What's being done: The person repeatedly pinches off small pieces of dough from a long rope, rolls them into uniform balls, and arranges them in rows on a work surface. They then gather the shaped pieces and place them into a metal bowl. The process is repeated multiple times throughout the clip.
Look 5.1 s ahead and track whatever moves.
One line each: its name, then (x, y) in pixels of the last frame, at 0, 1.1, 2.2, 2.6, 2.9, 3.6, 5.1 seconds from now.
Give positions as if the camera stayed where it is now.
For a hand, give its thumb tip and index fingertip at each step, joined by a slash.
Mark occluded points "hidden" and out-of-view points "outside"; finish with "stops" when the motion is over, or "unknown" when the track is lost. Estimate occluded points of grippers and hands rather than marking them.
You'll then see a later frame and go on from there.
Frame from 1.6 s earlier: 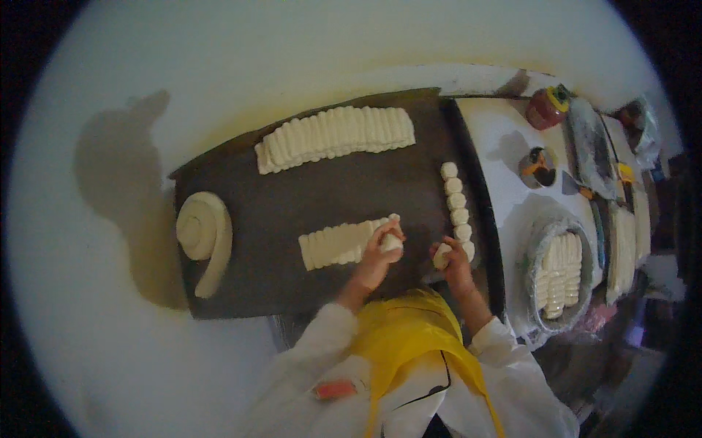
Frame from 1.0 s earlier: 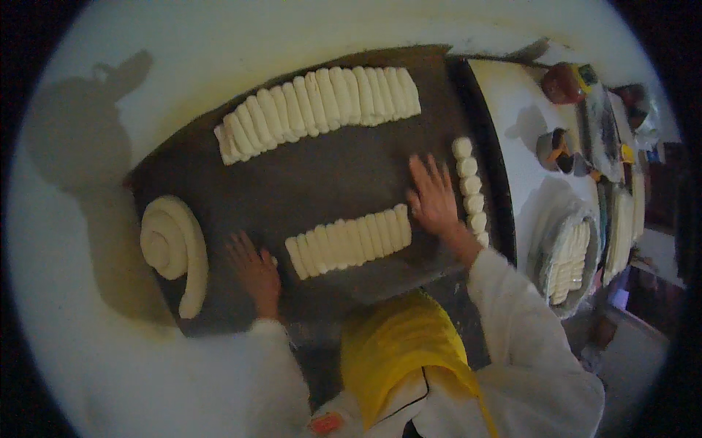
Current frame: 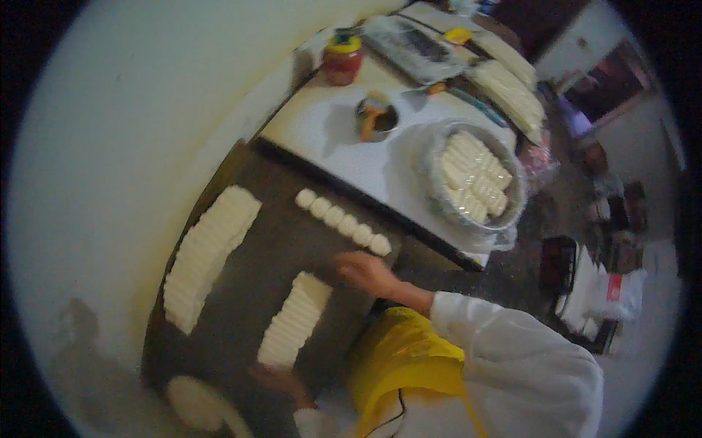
short row of dough logs: (295, 320) (297, 318) (297, 315) (315, 337) (350, 319) (469, 180) (475, 181)
small dough piece: (306, 198) (306, 198) (306, 198) (306, 198) (306, 198) (306, 198) (304, 328)
left hand: (265, 366)/(250, 368) (281, 340)/(260, 332) (285, 330)/(260, 319) (310, 362)/(296, 343) (336, 338)/(328, 317) (465, 205)/(464, 174) (313, 329)/(297, 324)
right hand: (349, 266)/(350, 261) (315, 299)/(304, 286) (314, 294)/(297, 280) (337, 328)/(315, 322) (379, 309)/(359, 302) (483, 205)/(478, 176) (339, 304)/(335, 285)

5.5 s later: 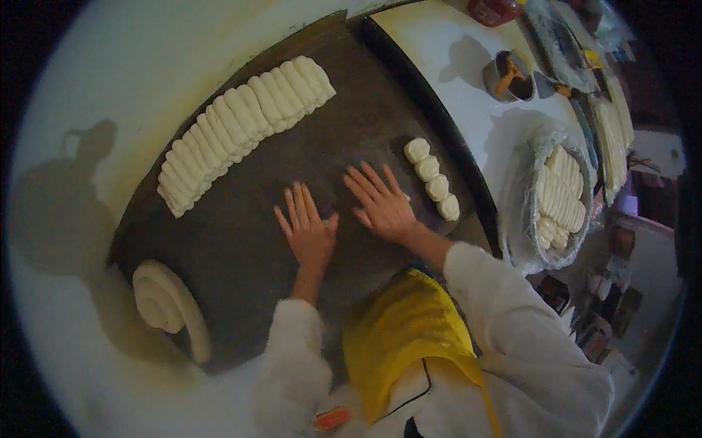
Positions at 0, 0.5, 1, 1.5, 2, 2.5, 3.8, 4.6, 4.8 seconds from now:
small dough piece: (335, 243) (357, 223) (353, 217) (356, 222) (358, 227) stops
small dough piece: (405, 197) (368, 215) (363, 214) (368, 218) (373, 222) (373, 222) (373, 222) (364, 223) (364, 224)
small dough piece: (417, 150) (417, 150) (417, 150) (381, 168) (323, 272) (325, 264) (343, 232) stops
small dough piece: (427, 169) (427, 169) (427, 169) (418, 167) (409, 201) (400, 231) (382, 218) (374, 220) (373, 220)
small dough piece: (437, 187) (437, 187) (437, 187) (437, 187) (437, 187) (437, 187) (304, 270) (337, 217) (336, 218)
small dough piece: (448, 207) (448, 207) (448, 207) (448, 207) (448, 207) (448, 207) (420, 216) (387, 207) (386, 208)
left hand: (331, 213)/(305, 186) (356, 225)/(345, 213) (349, 221)/(339, 210) (387, 169)/(373, 152) (330, 272)/(315, 258) (326, 264)/(309, 243) (309, 262)/(300, 264) (333, 229)/(313, 219) (348, 216)/(331, 201)
right hand: (353, 212)/(347, 176) (369, 220)/(373, 200) (371, 232)/(369, 213) (409, 172)/(416, 161) (397, 245)/(397, 217) (407, 238)/(400, 216) (405, 228)/(411, 208) (397, 207)/(398, 193) (381, 211)/(381, 193)

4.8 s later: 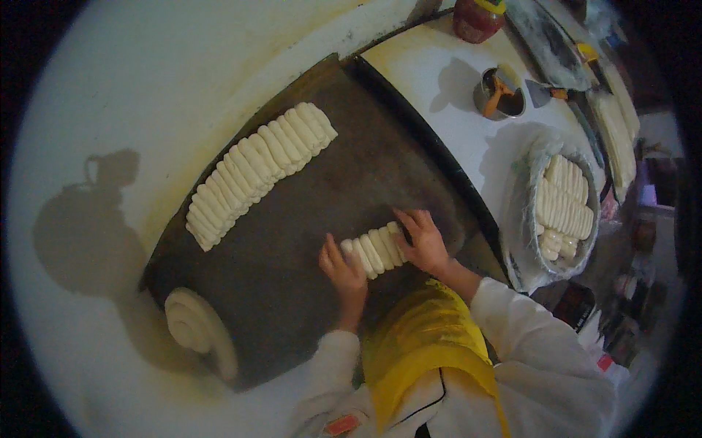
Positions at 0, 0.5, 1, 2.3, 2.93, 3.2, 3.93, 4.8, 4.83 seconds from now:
short row of dough logs: (564, 210) (564, 210) (564, 210) (544, 209) hidden hidden hidden hidden hidden
pastry brush with orange handle: (497, 92) (497, 92) (497, 92) (497, 92) (495, 90) (511, 87) (594, 199) (544, 275) (547, 272)
large plastic-lined metal bowl: (562, 208) (562, 208) (562, 208) (548, 209) (549, 216) stops
left hand: (360, 245)/(344, 233) (373, 286)/(369, 271) (507, 275)/(523, 261) (493, 200)/(484, 204) (425, 178)/(428, 181) (436, 161)/(438, 164) (442, 137)/(441, 137) (425, 182)/(427, 181) (424, 182)/(426, 181)
right hand: (389, 239)/(389, 222) (385, 282)/(374, 267) (525, 287)/(533, 261) (554, 226)/(565, 196) (515, 116)/(511, 98) (502, 100)/(503, 89) (574, 202)/(579, 198) (547, 277)/(553, 267) (550, 279)/(555, 270)

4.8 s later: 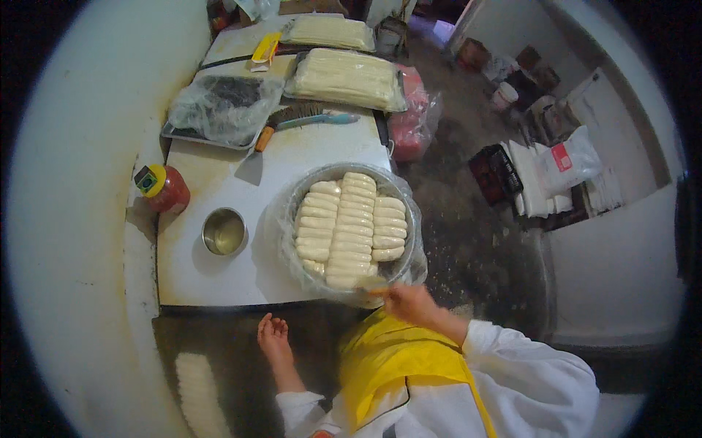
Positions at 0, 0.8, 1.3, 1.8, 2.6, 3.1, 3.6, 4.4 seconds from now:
pastry brush with orange handle: (377, 288) (371, 188) (339, 180) (321, 263) (362, 175) (358, 198) (373, 222) (335, 190)
left hand: (267, 320)/(268, 315) (266, 336)/(267, 331) (267, 344)/(270, 338) (268, 347)/(270, 342) (270, 350)/(271, 345) (269, 345)/(271, 340) (271, 348)/(272, 343) (296, 393)/(294, 388)
right hand: (394, 276)/(389, 268) (367, 197)/(372, 202) (343, 203)/(342, 203) (332, 242)/(335, 245) (374, 158)/(371, 168) (369, 221)/(360, 214) (372, 244)/(372, 240) (337, 177)/(335, 190)

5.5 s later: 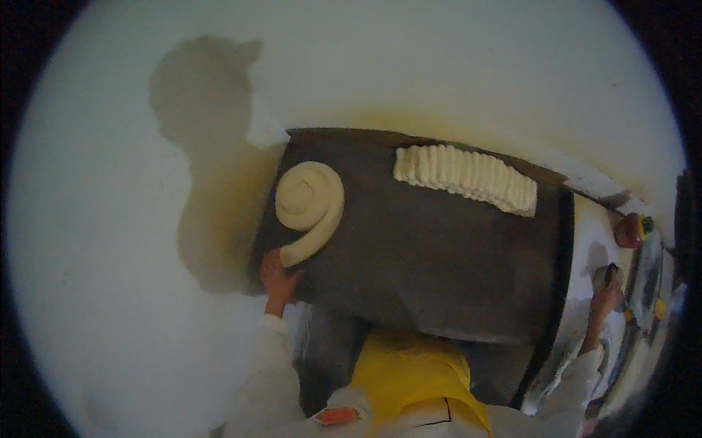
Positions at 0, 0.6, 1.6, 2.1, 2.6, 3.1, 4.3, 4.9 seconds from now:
long coiled dough rope: (309, 204) (286, 183) (354, 206) (322, 212) (385, 237) (445, 280) (500, 262) (484, 277)
left hand: (296, 271)/(280, 255) (304, 180)/(295, 170) (334, 223)/(329, 221) (328, 258)/(321, 236) (385, 289)/(393, 269) (432, 314)/(436, 292) (480, 301)/(490, 282) (409, 307)/(404, 287)
right hand: (603, 285)/(611, 273) (336, 259)/(343, 257) (411, 275)/(422, 247) (385, 278)/(398, 250) (397, 293)/(410, 266) (443, 321)/(456, 299) (486, 298)/(497, 273) (487, 309)/(501, 290)

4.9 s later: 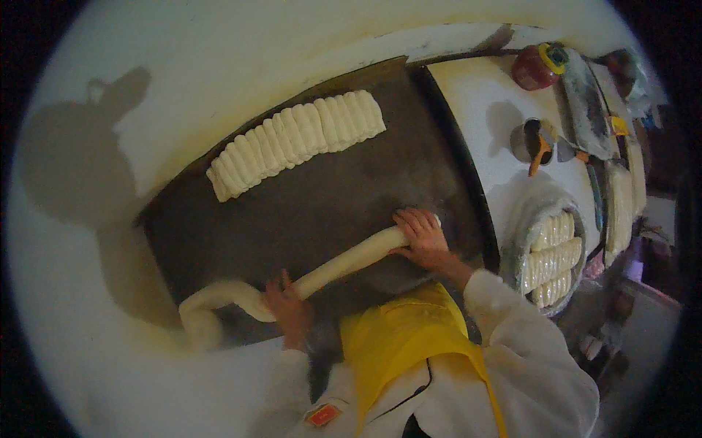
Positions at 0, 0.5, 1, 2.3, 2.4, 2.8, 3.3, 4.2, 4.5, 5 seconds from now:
long coiled dough rope: (313, 281) (306, 262) (319, 273) (312, 279) (312, 278) (316, 275) (314, 276) (319, 274) (313, 277) (309, 281)
small dough piece: hidden hidden hidden hidden hidden hidden hidden (438, 186) (434, 164) (435, 163)
left hand: (315, 292)/(297, 279) (378, 203)/(366, 179) (415, 229)/(408, 198) (424, 209)/(414, 203) (425, 208)/(411, 193) (405, 231)/(392, 206) (413, 224)/(410, 201) (420, 221)/(405, 188) (392, 235)/(381, 210) (414, 226)/(406, 207)
right hand: (396, 250)/(399, 223) (383, 189)/(391, 156) (422, 228)/(424, 203) (403, 221)/(400, 217) (394, 214)/(394, 202) (416, 153)/(429, 135) (407, 207)/(408, 206) (424, 190)/(439, 172) (422, 173)/(441, 155) (402, 215)/(405, 214)

